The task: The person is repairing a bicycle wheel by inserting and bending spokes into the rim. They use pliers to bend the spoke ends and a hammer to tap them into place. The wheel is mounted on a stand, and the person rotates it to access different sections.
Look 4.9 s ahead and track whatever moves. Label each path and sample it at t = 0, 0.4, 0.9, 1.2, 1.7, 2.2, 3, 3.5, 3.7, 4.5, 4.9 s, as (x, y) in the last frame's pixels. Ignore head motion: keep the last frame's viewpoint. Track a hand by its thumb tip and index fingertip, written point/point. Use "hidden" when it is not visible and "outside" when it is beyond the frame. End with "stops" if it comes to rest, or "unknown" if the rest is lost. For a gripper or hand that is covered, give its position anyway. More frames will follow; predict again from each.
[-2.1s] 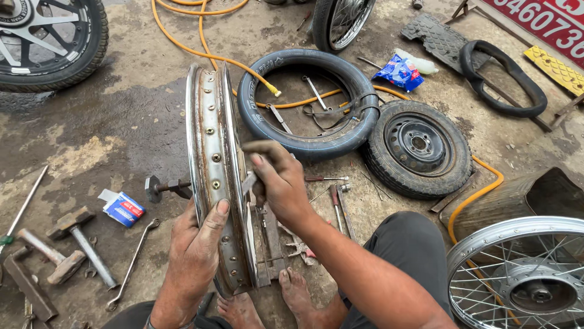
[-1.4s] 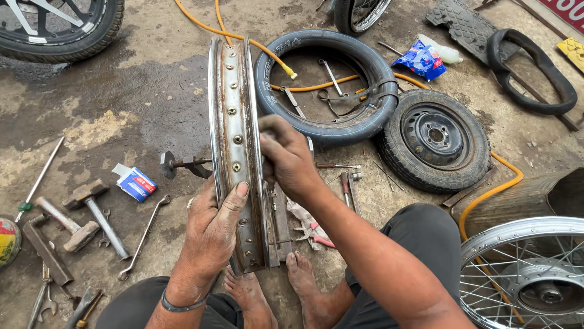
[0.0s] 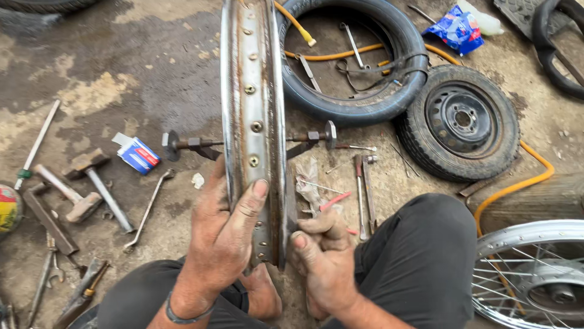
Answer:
rusty chrome spoked wheel: (255, 123) (250, 124) (254, 124) (251, 123) (252, 122) (245, 119) (249, 129) (253, 133) (250, 132) stops
flat metal spoke wrench: (292, 224) (290, 213) (289, 201) (290, 195) (293, 184) (285, 219) (293, 201) (297, 217) (298, 188) (289, 165) (297, 208)
left hand: (256, 187)/(265, 172) (254, 184)/(258, 167) (257, 177)/(265, 175) (254, 177)/(258, 161) (254, 180)/(261, 166) (250, 182)/(255, 165) (250, 184)/(257, 172) (258, 187)/(269, 177) (254, 184)/(260, 168) (253, 185)/(257, 164) (255, 189)/(260, 170)
right hand: (299, 223)/(305, 215) (275, 109)/(267, 98) (303, 214)/(305, 216) (269, 100)/(266, 86) (305, 179)/(308, 181) (301, 219)/(308, 219) (307, 206)/(311, 210) (310, 215)/(313, 220) (311, 183)/(312, 185) (306, 145)/(302, 146) (314, 209)/(312, 215)

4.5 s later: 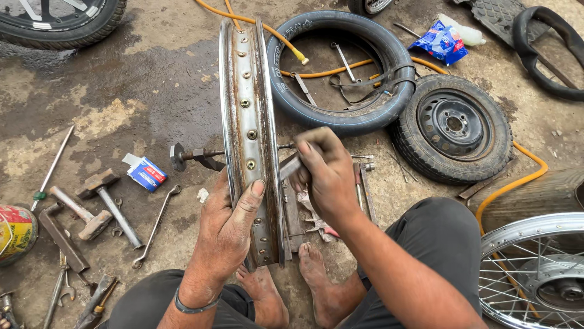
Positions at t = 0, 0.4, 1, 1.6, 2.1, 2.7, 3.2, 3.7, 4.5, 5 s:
flat metal spoke wrench: (290, 168) (299, 206) (302, 182) (304, 163) (298, 230) (292, 192) (277, 154) (289, 208) (294, 193) (279, 153)
left hand: (259, 185)/(261, 168) (261, 187)/(264, 172) (265, 190)/(269, 169) (262, 185)/(272, 172) (266, 184)/(271, 181) (255, 183)/(258, 173) (253, 184)/(258, 167) (261, 184)/(263, 173) (258, 186)/(260, 174) (258, 186)/(259, 166)
right hand: (305, 149)/(301, 151) (314, 206)/(313, 212) (286, 139)/(289, 144) (314, 140)/(309, 161) (305, 236)/(311, 255) (309, 171)/(301, 196) (280, 113)/(283, 143) (300, 213)/(309, 232) (307, 183)/(312, 209) (281, 120)/(283, 143)

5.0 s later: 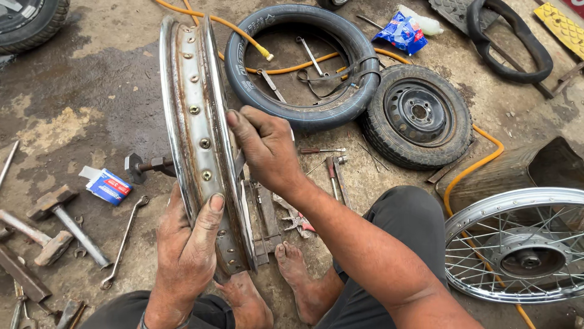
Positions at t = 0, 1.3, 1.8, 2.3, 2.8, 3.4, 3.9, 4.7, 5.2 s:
rusty chrome spoked wheel: (204, 146) (214, 155) (212, 155) (214, 156) (217, 157) (220, 166) (221, 161) (223, 243) (223, 243)
flat metal spoke wrench: (240, 161) (269, 210) (268, 212) (247, 165) (258, 220) (316, 220) (309, 202) (324, 213) (288, 193)
left hand: (217, 199)/(218, 177) (225, 202)/(230, 185) (222, 211)/(228, 192) (221, 201)/(222, 177) (221, 199)/(225, 183) (206, 132)/(210, 138) (246, 272)/(241, 232) outside (161, 236)/(142, 247)
right hand: (238, 126)/(244, 149) (280, 208)/(287, 230) (281, 190)/(279, 219) (251, 125)/(261, 152) (267, 225)/(281, 239) (321, 217)/(313, 222) (321, 209)/(312, 213) (326, 224)/(323, 225) (291, 206)/(286, 203)

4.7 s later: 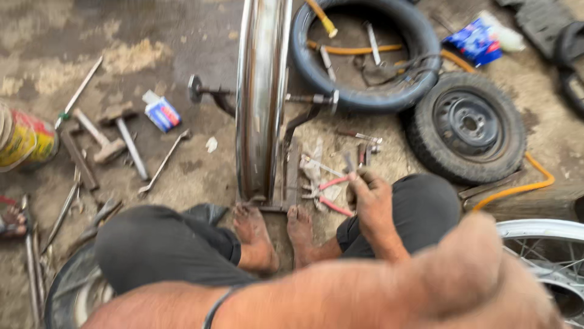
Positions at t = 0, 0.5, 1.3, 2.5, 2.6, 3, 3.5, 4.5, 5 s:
rusty chrome spoked wheel: (263, 87) (263, 87) (275, 54) (268, 54) (269, 59) (262, 101) (260, 102) (283, 86) (287, 89)
flat metal spoke wrench: (349, 164) (321, 136) hidden hidden hidden hidden hidden hidden hidden
left hand: (381, 247)/(413, 249) (206, 116)/(189, 119) (235, 196)/(236, 169) (253, 196)/(254, 181) (253, 197)/(256, 184) (253, 201)/(255, 183) (251, 201)/(257, 188) (257, 177)/(242, 149) (261, 172)/(247, 145)
right hand: (349, 175)/(345, 177) (320, 149)/(317, 145) (299, 184)/(298, 177) (299, 186)/(293, 178) (298, 182)/(292, 174) (298, 185)/(291, 175) (298, 183)/(295, 175) (300, 178)/(296, 172) (300, 178)/(295, 171)

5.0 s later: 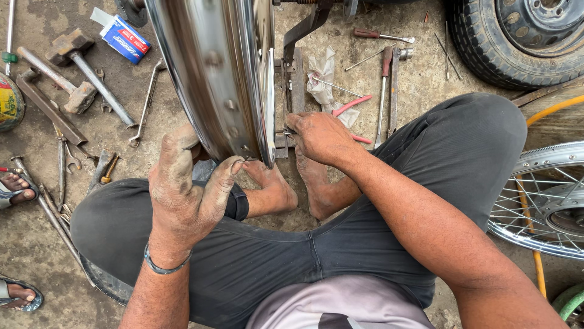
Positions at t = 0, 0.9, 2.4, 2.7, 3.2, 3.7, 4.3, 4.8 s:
rusty chrome spoked wheel: (217, 59) (220, 64) (206, 46) (197, 21) outside outside (213, 1) outside
flat metal spoke wrench: hidden hidden (279, 132) (275, 126) (271, 96) (267, 63) (275, 97) (281, 121)
left hand: (241, 161)/(212, 128) (246, 168)/(243, 157) (219, 148)/(201, 108) (212, 102)/(183, 65) (204, 105)/(218, 93) (225, 106)/(240, 103) (219, 96)/(231, 73) (205, 103)/(189, 48)
right hand: (304, 135)/(297, 127) (300, 133)/(294, 123) (297, 142)/(291, 127) (278, 133)/(273, 118) (259, 86)/(258, 76) (276, 10)/(292, 49) outside (293, 129)/(290, 134)

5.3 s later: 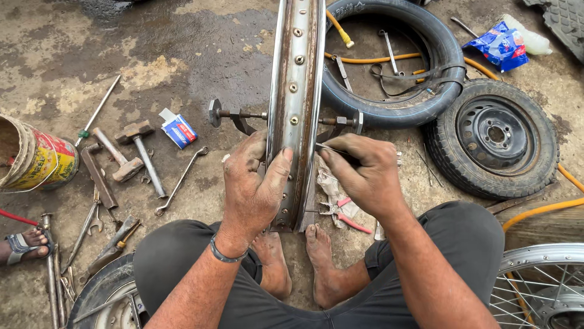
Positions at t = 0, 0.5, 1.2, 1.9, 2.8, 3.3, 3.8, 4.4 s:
rusty chrome spoked wheel: (296, 108) (289, 91) (287, 100) (286, 100) (283, 98) (275, 109) (275, 105) (278, 123)
flat metal spoke wrench: (327, 148) hidden hidden hidden hidden hidden hidden (338, 206)
left hand: (288, 154)/(288, 141) (288, 156)/(287, 145) (279, 160)/(279, 153) (278, 163)/(279, 158) (278, 163)/(279, 165) (267, 162)/(266, 162) (266, 161)/(266, 151) (275, 42)/(277, 58)
right hand: (330, 160)/(329, 154) (312, 158)/(316, 141) (322, 133)/(323, 126) (294, 161)/(301, 184) (295, 169)/(290, 189) (312, 152)/(325, 138) (288, 176)/(298, 185) (342, 215)/(353, 241)

